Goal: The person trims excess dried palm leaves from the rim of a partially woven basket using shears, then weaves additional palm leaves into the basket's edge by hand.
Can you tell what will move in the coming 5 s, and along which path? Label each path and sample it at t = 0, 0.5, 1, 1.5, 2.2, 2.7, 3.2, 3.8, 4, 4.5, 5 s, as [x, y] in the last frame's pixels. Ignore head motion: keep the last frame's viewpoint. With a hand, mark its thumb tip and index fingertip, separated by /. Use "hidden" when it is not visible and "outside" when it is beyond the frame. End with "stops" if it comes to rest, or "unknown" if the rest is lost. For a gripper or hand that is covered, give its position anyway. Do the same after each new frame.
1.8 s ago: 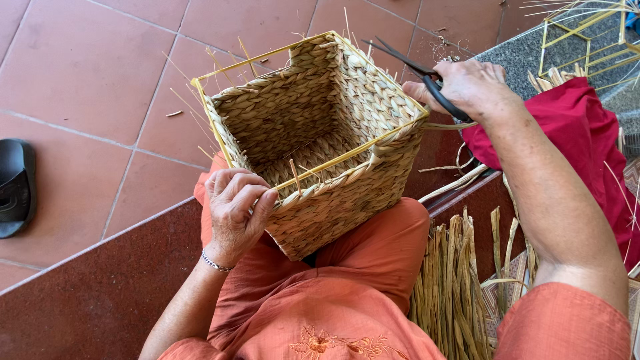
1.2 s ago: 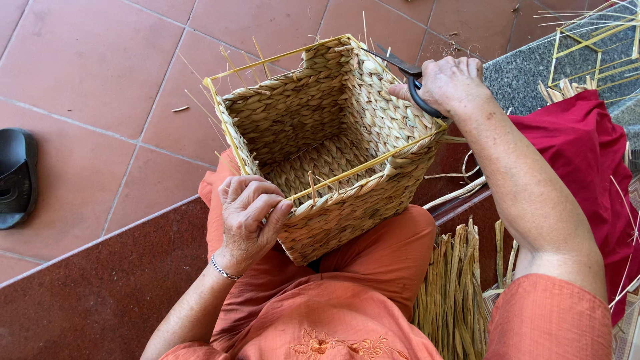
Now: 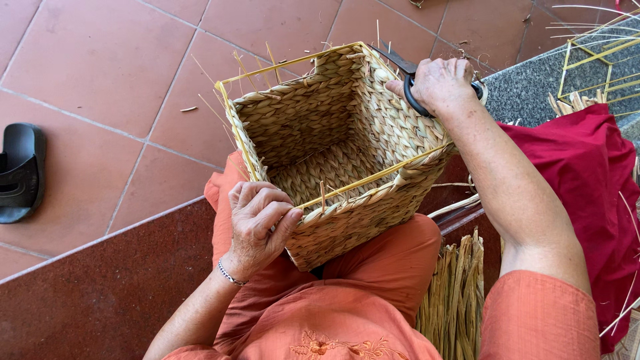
square woven basket with yellow frame: [335, 153] [333, 152] [336, 152] [339, 152] [351, 149] [371, 144] [349, 151] [357, 168] [357, 168] [333, 148] [329, 151]
black-handled shears: [410, 75] [412, 75] [407, 72] [419, 64] [494, 108] [513, 116] [479, 174] [500, 196] [504, 191] [456, 164] [443, 151]
left hand: [301, 209]/[293, 211] [302, 210]/[294, 211] [302, 211]/[294, 212] [303, 209]/[294, 212] [263, 201]/[228, 166] [293, 196]/[285, 152] [287, 244]/[283, 192] [274, 202]/[255, 175] [375, 161]/[371, 149] [406, 105]/[399, 107] [402, 107]/[399, 111]
right hand: [384, 87]/[432, 76] [390, 85]/[429, 87] [381, 85]/[427, 73] [400, 68]/[433, 71] [474, 119]/[491, 99] [493, 111]/[494, 101] [461, 187]/[464, 172] [485, 204]/[487, 186] [524, 209]/[482, 185] [476, 150]/[442, 179] [455, 129]/[429, 161]

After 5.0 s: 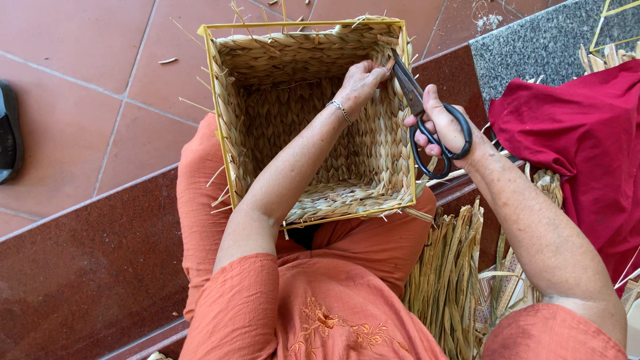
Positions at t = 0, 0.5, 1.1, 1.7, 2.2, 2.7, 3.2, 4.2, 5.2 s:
square woven basket with yellow frame: [310, 120] [308, 126] [309, 131] [312, 121] [321, 124] [319, 123] [325, 123] [324, 129] [330, 133]
black-handled shears: [422, 112] [418, 131] [423, 122] [435, 128] [419, 153] [407, 139] [409, 133] [358, 92] [342, 73]
left hand: [385, 71]/[384, 76] [376, 88]/[365, 76] [380, 54]/[382, 60] [364, 88]/[362, 85] [388, 103]/[385, 105] [381, 98]/[379, 105] [379, 112]/[369, 107] [275, 62]/[277, 64] [280, 67]/[282, 67]
right hand: [432, 86]/[409, 125] [430, 118]/[404, 143] [435, 102]/[407, 135] [449, 116]/[417, 139] [426, 134]/[411, 170] [406, 115]/[398, 152] [405, 121]/[401, 153] [346, 97]/[355, 110] [325, 91]/[364, 96]

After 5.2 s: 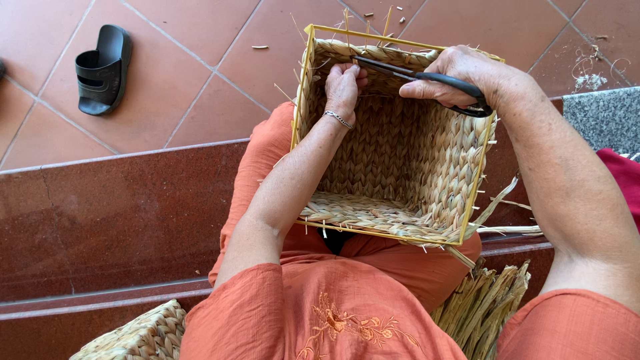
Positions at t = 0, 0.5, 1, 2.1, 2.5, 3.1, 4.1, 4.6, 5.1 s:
square woven basket with yellow frame: [392, 138] [393, 137] [385, 133] [414, 132] [408, 135] [407, 128] [400, 137] stops
black-handled shears: [425, 78] [425, 70] [451, 80] [335, 136] [343, 137] [367, 158] [368, 165] [368, 164] [361, 161]
left hand: [355, 68]/[357, 68] [355, 68]/[358, 69] [374, 100]/[370, 90] [331, 78]/[334, 81] [329, 80]/[332, 84] [335, 73]/[337, 72] [326, 107]/[327, 107] stops
right hand: [404, 93]/[443, 103] [411, 74]/[420, 87] [441, 94]/[446, 96] [326, 141]/[333, 154] [339, 135]/[335, 154] [357, 152]/[369, 183] [358, 160]/[369, 188] [359, 159]/[374, 191] [357, 152]/[358, 185]

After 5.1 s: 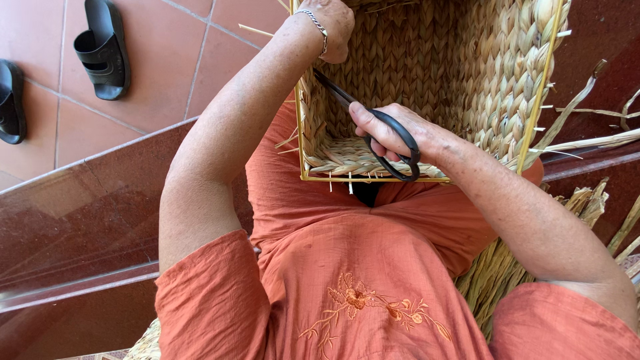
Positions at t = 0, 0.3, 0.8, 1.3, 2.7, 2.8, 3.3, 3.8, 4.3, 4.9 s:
square woven basket with yellow frame: [422, 72] [423, 72] [421, 68] [425, 67] [426, 64] [428, 64] [428, 82] [431, 107] stops
black-handled shears: [364, 114] [356, 120] [384, 144] [368, 146] [357, 143] [356, 144] [404, 157] [435, 190] [418, 194] [414, 193]
left hand: [324, 43]/[324, 42] [329, 44]/[327, 43] [330, 53]/[331, 42] [321, 73]/[325, 66] [329, 69]/[327, 73] [330, 68]/[328, 72] [345, 61]/[347, 57] [329, 160]/[339, 144] [334, 146]/[339, 138] [335, 146]/[339, 138]
right hand: [354, 106]/[365, 141] [351, 107]/[353, 145] [385, 140]/[375, 166] [360, 144]/[383, 185] [351, 136]/[359, 172] [352, 137]/[355, 170] [387, 172]/[399, 179] [431, 226]/[439, 186] [413, 234]/[429, 178] [402, 217]/[427, 191]

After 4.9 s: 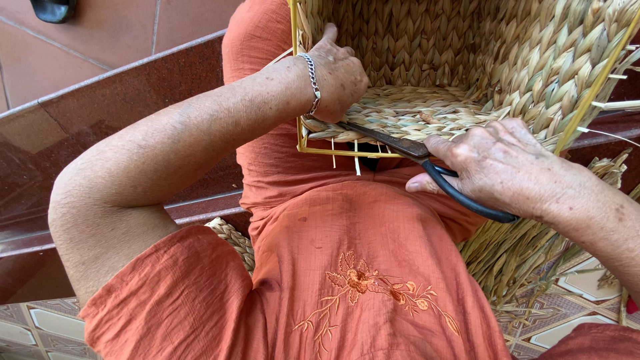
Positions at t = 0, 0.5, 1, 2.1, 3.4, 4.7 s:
square woven basket with yellow frame: [450, 55] [426, 54] [418, 59] [414, 52] hidden [447, 26]
black-handled shears: [425, 158] [554, 136] [532, 165] [529, 155] [486, 155] outside
left hand: [332, 105]/[336, 95] [337, 98]/[337, 83] [404, 118]/[417, 110] [405, 114]/[419, 101] unknown
right hand: [412, 187]/[439, 155] [523, 196]/[550, 113] [522, 217]/[540, 138] [517, 206]/[531, 132] [464, 191]/[479, 132] outside

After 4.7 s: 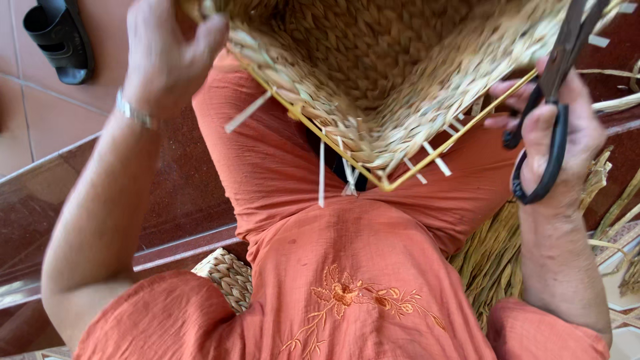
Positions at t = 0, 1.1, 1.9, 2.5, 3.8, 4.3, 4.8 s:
square woven basket with yellow frame: [390, 60] [377, 80] [374, 84] [375, 85] [390, 83] [393, 84] [410, 89]
black-handled shears: [552, 95] [556, 171] [505, 153] [500, 152] [510, 148] [481, 153] [500, 160]
left hand: [215, 29]/[196, 14] [411, 115]/[408, 114] [434, 123]/[443, 114] [443, 124]/[442, 119] [413, 123]/[411, 122] [418, 123]/[417, 119] [401, 95]/[398, 88]
right hand: [549, 110]/[547, 63] [539, 202]/[565, 144] [513, 180]/[526, 140] [497, 184]/[526, 140] [491, 186]/[521, 130] [465, 182]/[504, 145] [491, 207]/[505, 138]

